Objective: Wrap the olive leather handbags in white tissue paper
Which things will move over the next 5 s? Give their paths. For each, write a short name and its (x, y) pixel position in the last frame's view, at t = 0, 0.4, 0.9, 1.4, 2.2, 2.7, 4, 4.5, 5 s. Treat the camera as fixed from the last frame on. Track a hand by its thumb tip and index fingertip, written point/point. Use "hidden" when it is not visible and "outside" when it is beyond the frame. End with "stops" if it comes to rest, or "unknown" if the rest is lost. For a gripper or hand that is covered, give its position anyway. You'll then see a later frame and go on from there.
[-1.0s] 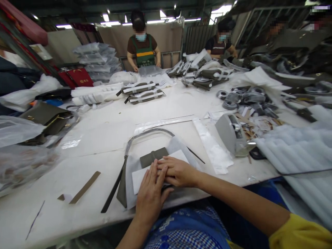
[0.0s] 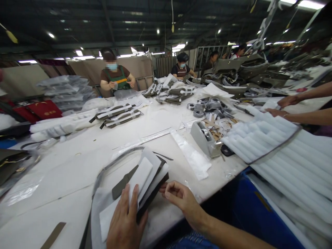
olive leather handbag with white padding: (132, 190) (130, 190) (130, 188) (128, 189) (141, 175) (143, 174) (141, 182) stops
white tissue paper strip: (191, 154) (188, 150) (188, 152) (182, 183) (169, 185) (172, 214) (161, 156) (157, 171) (160, 175)
left hand: (139, 205)/(135, 188) (132, 204)/(129, 187) (132, 204)/(130, 187) (133, 204)/(129, 187) (146, 190)/(150, 170) (149, 191)/(153, 171) (138, 203)/(149, 185) (140, 202)/(149, 183) (152, 207)/(157, 182)
right hand: (165, 194)/(166, 194) (188, 159)/(184, 152) (184, 155)/(183, 156) (175, 186)/(176, 168) (177, 188)/(172, 179) (179, 210)/(176, 206) (152, 139)/(152, 139) (168, 179)/(158, 181) (171, 191)/(161, 190)

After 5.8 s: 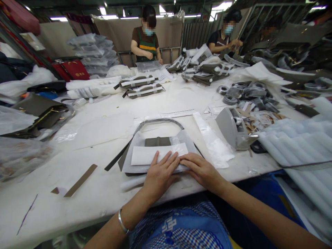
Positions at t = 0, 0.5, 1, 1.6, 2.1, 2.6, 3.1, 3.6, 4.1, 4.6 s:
white tissue paper strip: (179, 151) (179, 150) (179, 149) (181, 154) (181, 154) (182, 154) (185, 178) (182, 160) (181, 157) (182, 157)
left hand: (178, 173)/(181, 158) (172, 167)/(181, 159) (173, 166)/(182, 159) (172, 167)/(182, 159) (172, 167)/(183, 158) (173, 167)/(183, 159) (174, 166)/(184, 159) (175, 168)/(181, 163) (174, 168)/(179, 164) (174, 165)/(180, 162)
right hand: (187, 169)/(180, 162) (192, 167)/(182, 164) (171, 145)/(168, 139) (196, 186)/(189, 177) (190, 182)/(183, 180) (193, 186)/(183, 184) (195, 192)/(186, 192) (192, 161)/(184, 162) (181, 153)/(184, 154) (184, 154)/(183, 152)

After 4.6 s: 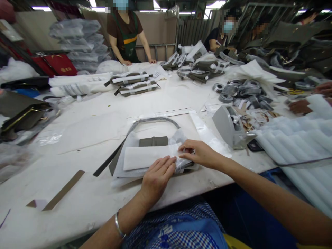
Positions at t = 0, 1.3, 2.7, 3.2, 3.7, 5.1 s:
white tissue paper strip: (179, 159) (180, 160) (178, 157) (179, 157) (179, 157) (174, 155)
piece of clear tape: hidden hidden (242, 127) (263, 136) (252, 148) (176, 162)
left hand: (171, 168)/(176, 164) (171, 169)/(176, 163) (170, 169)/(177, 161) (170, 170)/(178, 162) (170, 170)/(178, 161) (177, 174)/(174, 157)
right hand: (181, 155)/(180, 153) (196, 167)/(184, 169) (235, 121)/(238, 125) (273, 134)/(267, 137) (258, 148)/(253, 149) (180, 170)/(182, 163)

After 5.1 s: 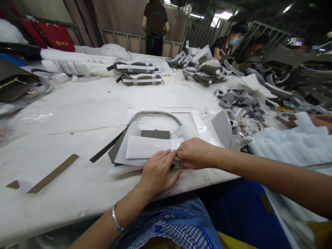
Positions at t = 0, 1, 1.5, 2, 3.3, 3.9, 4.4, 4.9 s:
olive leather handbag with white padding: (153, 146) (154, 145) (156, 146) (155, 148) (155, 136) (154, 134) (153, 134) (162, 132)
white tissue paper strip: (176, 149) (178, 150) (180, 152) (180, 155) (177, 123) (177, 122) (176, 120) (183, 121)
white tissue paper strip: hidden hidden hidden hidden (219, 142) (211, 132) (204, 182) (156, 167)
piece of clear tape: (177, 156) (177, 149) (180, 152) (179, 157) hidden hidden hidden hidden
left hand: (179, 168)/(177, 151) (180, 164)/(177, 153) (178, 164)/(177, 155) (176, 165)/(177, 157) (145, 156)/(147, 142) (143, 155)/(145, 141) (142, 154)/(142, 140) (147, 153)/(151, 140)
right hand: (181, 164)/(183, 159) (173, 145)/(176, 138) (175, 149)/(168, 135) (177, 165)/(173, 146) (184, 156)/(180, 147) (206, 143)/(201, 142) (181, 172)/(184, 152) (152, 165)/(150, 160)

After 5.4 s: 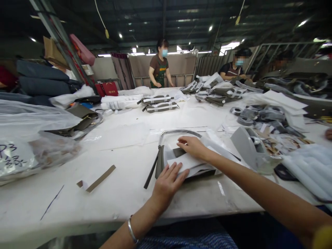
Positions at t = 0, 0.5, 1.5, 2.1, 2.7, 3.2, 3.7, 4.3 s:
white tissue paper strip: (210, 152) (212, 153) (215, 160) (216, 160) (212, 155) (214, 155) (218, 159) (218, 156)
white tissue paper strip: (174, 147) (173, 150) (172, 158) (171, 159) (170, 159) (173, 158) (174, 160) (175, 157)
left hand: (180, 178)/(188, 171) (181, 179)/(189, 174) (176, 180)/(182, 170) (179, 182)/(179, 167) (178, 183)/(180, 169) (177, 183)/(180, 170) (178, 183)/(180, 169) (174, 175)/(176, 160)

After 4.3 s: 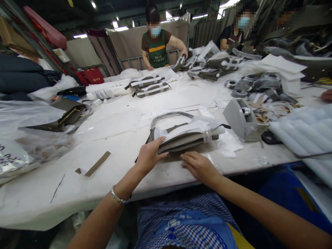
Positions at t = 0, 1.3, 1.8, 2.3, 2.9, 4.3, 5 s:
olive leather handbag with white padding: (182, 136) (182, 137) (178, 137) (179, 138) (180, 139) (177, 139) (175, 139)
white tissue paper strip: (205, 130) (205, 133) (199, 130) (201, 135) (203, 136) (199, 135) (195, 132)
white tissue paper strip: (161, 135) (165, 140) (164, 140) (170, 171) (172, 175) (165, 149) (167, 148)
left hand: (165, 153)/(166, 139) (167, 158)/(170, 146) (166, 156)/(170, 147) (166, 157)/(169, 147) (167, 158)/(170, 146) (166, 159)/(169, 153) (164, 159)/(167, 151)
right hand: (182, 164)/(179, 157) (174, 148)/(173, 150) (163, 136)/(162, 139) (181, 178)/(173, 166) (181, 184)/(172, 185) (172, 145)/(165, 147) (166, 144)/(169, 144)

